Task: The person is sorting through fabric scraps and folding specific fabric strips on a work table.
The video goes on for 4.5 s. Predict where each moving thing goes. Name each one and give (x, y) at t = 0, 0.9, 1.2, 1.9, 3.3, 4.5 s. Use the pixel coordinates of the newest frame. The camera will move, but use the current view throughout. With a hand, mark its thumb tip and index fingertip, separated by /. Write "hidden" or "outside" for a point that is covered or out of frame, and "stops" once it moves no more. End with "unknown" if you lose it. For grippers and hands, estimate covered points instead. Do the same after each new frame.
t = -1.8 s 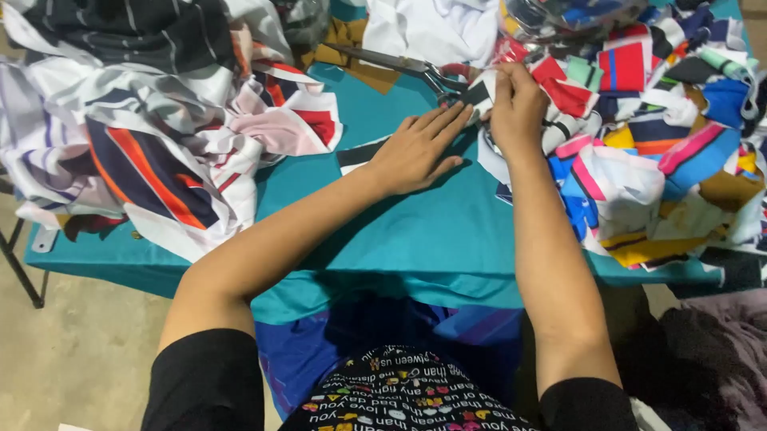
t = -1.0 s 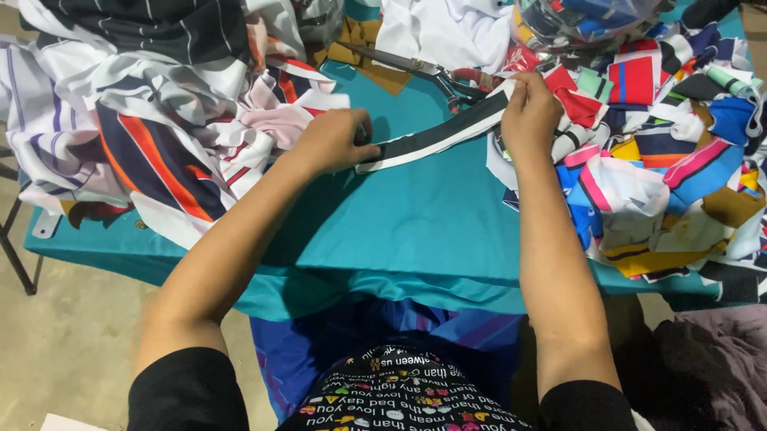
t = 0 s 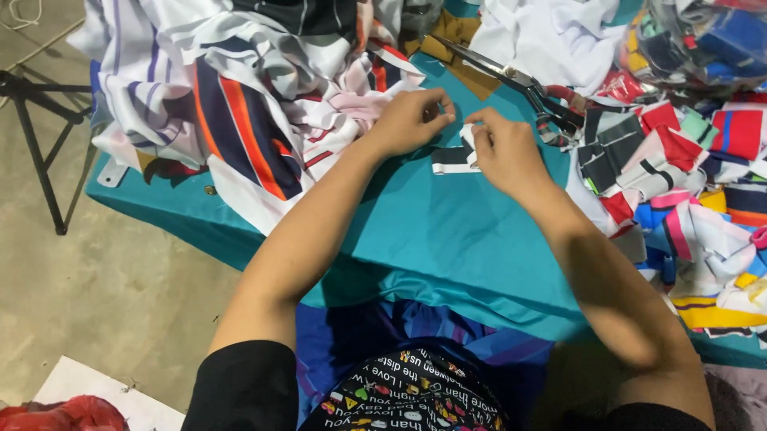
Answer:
black fabric strip with white edge: (458, 157) (485, 151) (484, 155) (487, 147) (490, 141) (490, 156)
left hand: (451, 117)/(451, 113) (462, 174)/(469, 136) (472, 166)/(472, 143) (464, 152)/(466, 141) (465, 129)/(471, 125) (475, 158)/(487, 153)
right hand: (480, 130)/(467, 126) (535, 119)/(547, 156) (507, 144)/(508, 133) (505, 151)/(508, 142) (512, 148)/(512, 148) (484, 162)/(482, 137)

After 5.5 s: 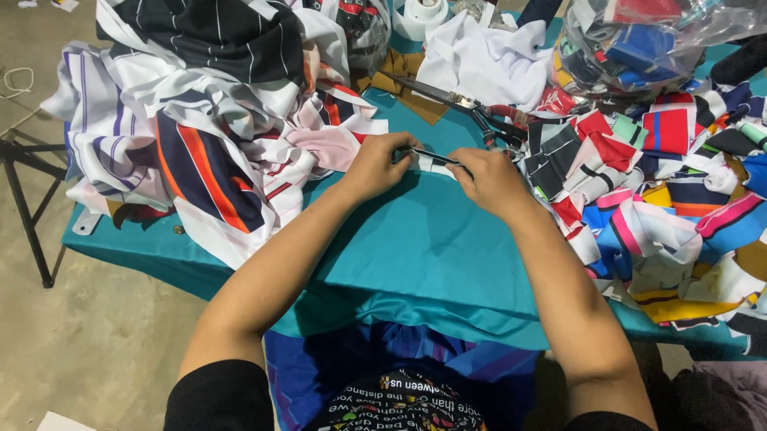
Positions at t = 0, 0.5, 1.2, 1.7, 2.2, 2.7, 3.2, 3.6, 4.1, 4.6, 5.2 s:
black fabric strip with white edge: (434, 159) (442, 173) (443, 181) (440, 170) (436, 179) (422, 165) (420, 189) (428, 181) stops
left hand: (413, 158)/(419, 151) (425, 171)/(430, 170) (419, 161)/(422, 159) (422, 163)/(426, 162) (421, 159)/(425, 157) (407, 137)/(409, 135) (426, 170)/(428, 163) (426, 163)/(423, 164) (425, 163)/(429, 156) (418, 139)/(420, 149) (426, 165)/(432, 156)
right hand: (452, 163)/(449, 158) (434, 179)/(435, 158) (431, 168)/(430, 173) (428, 167)/(432, 163) (432, 163)/(428, 168) (427, 174)/(434, 182) (425, 174)/(430, 180) (436, 162)/(440, 160) (434, 161)/(434, 150) (442, 159)/(424, 152) (435, 155)/(430, 151)

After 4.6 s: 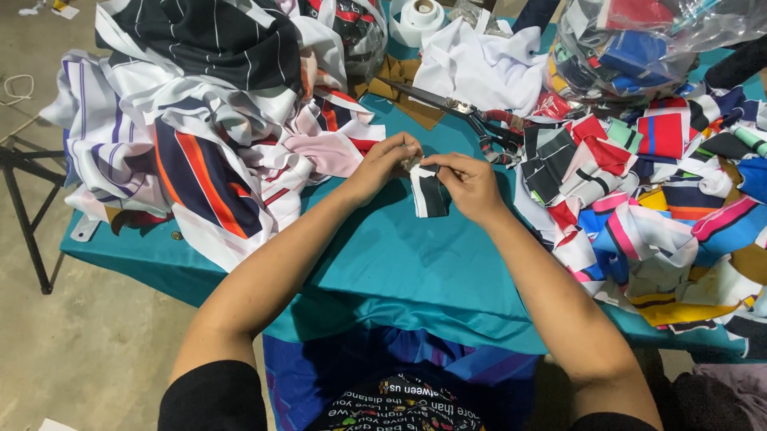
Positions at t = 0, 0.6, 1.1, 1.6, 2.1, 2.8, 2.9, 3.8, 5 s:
black fabric strip with white edge: (427, 192) (426, 191) (433, 175) (425, 184) (421, 183) stops
left hand: (417, 145)/(419, 155) (425, 171)/(431, 162) (427, 163)/(433, 162) (427, 166)/(421, 180) (425, 162)/(414, 180) (425, 164)/(415, 181) (425, 170)/(416, 182) (417, 166)/(426, 164) (415, 169)/(423, 163)
right hand: (441, 165)/(423, 158) (434, 161)/(429, 157) (453, 150)/(453, 147) (438, 163)/(438, 158) (435, 163)/(427, 160) (430, 165)/(428, 159) (434, 166)/(433, 159) (438, 168)/(428, 155) (431, 172)/(430, 163)

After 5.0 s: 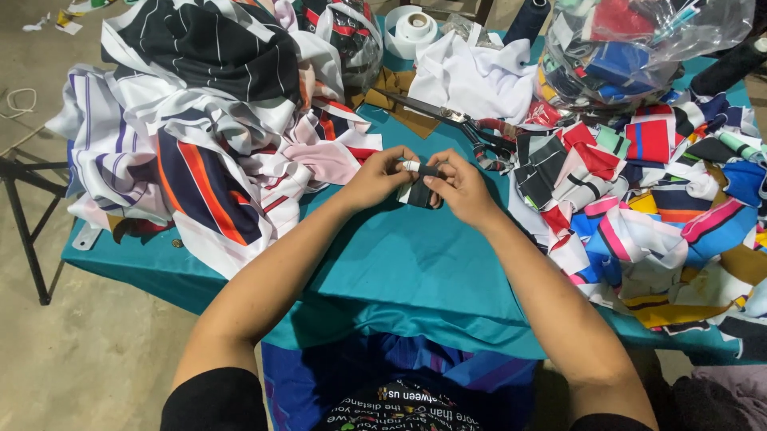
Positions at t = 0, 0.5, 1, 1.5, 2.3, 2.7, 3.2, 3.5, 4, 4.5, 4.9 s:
black fabric strip with white edge: (418, 184) (419, 181) (419, 177) (421, 172) (424, 169) (488, 136) (530, 134) hidden hidden hidden hidden
long white fabric scrap: hidden hidden hidden hidden hidden hidden hidden hidden (560, 258) (531, 230) (551, 246)
left hand: (412, 175)/(420, 170) (415, 176)/(420, 165) (419, 180)/(422, 166) (416, 182)/(420, 166) (421, 171)/(425, 158) (489, 125)/(498, 118) (491, 137)/(500, 130) (493, 152)/(496, 149) (536, 271)/(555, 239) (520, 223)/(529, 221) (518, 195)/(526, 198)
right hand: (428, 178)/(426, 169) (429, 181)/(425, 162) (425, 175)/(424, 167) (431, 173)/(426, 168) (427, 177)/(435, 164) (481, 146)/(499, 139) (527, 137)/(542, 154) outside (526, 103)/(527, 89) (472, 145)/(471, 132) (559, 185)/(585, 147)

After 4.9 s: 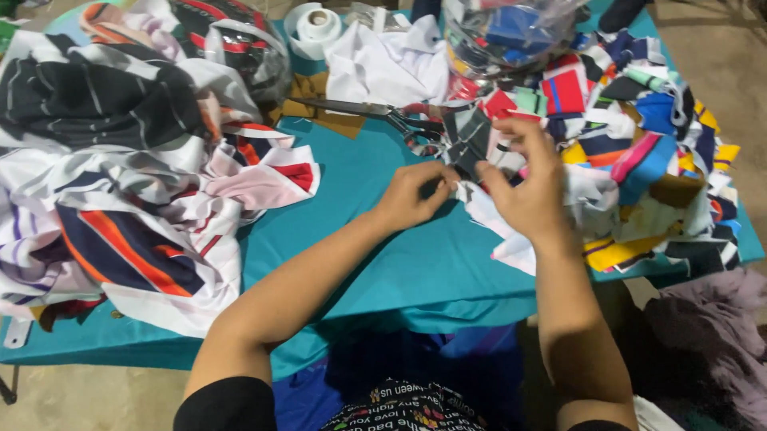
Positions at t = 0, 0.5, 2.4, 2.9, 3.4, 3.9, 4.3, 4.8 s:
black fabric strip with pale backing: hidden hidden hidden hidden hidden (640, 93) (640, 93) (680, 114)
clear plastic bag of folded fabric: (511, 32) (511, 32) (532, 48) (502, 47) stops
long white fabric scrap: (494, 223) (534, 249) (513, 238) stops
left hand: (451, 181)/(459, 182) (459, 184)/(456, 187) (512, 25)/(521, 13) outside (595, 225)/(597, 206) (582, 186)/(595, 167) (642, 140)/(657, 125) (670, 124)/(671, 117)
right hand: (484, 165)/(496, 124) (428, 234)/(441, 170) (549, 14)/(571, 30) (627, 85)/(638, 69) (646, 184)/(599, 144) (629, 228)/(659, 201) (645, 243)/(648, 214) (616, 234)/(622, 209)

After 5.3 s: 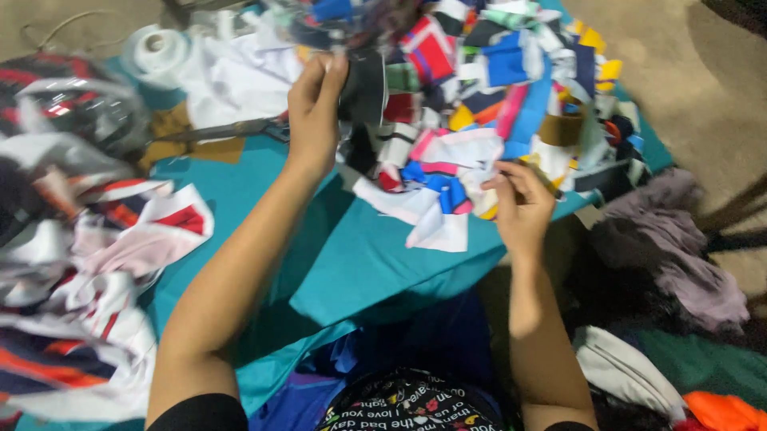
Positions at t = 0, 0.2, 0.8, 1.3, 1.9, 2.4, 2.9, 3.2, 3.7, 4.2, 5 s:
black fabric strip with pale backing: (362, 87) (297, 181) (249, 198) (261, 178) (263, 183) (261, 188) (275, 139) (273, 126) (237, 119) (228, 137) (249, 201)
left hand: (338, 62)/(325, 94) (289, 155)/(285, 174) (245, 178)/(237, 192) (236, 175)/(227, 176) (249, 193)/(253, 184) (211, 185)/(226, 170) (242, 197)/(248, 183) (243, 202)/(257, 208) (273, 221)/(290, 210) (269, 215)/(279, 181) (226, 174)/(243, 177)
right hand: (500, 176)/(496, 167) (472, 176)/(470, 165) (242, 195)/(242, 156) (271, 162)/(265, 168) (265, 168)/(257, 152) (279, 191)/(270, 185) (294, 139)/(288, 137) (296, 132)/(290, 128) (205, 119)/(190, 80) (142, 54)/(139, 60) (285, 223)/(253, 213)

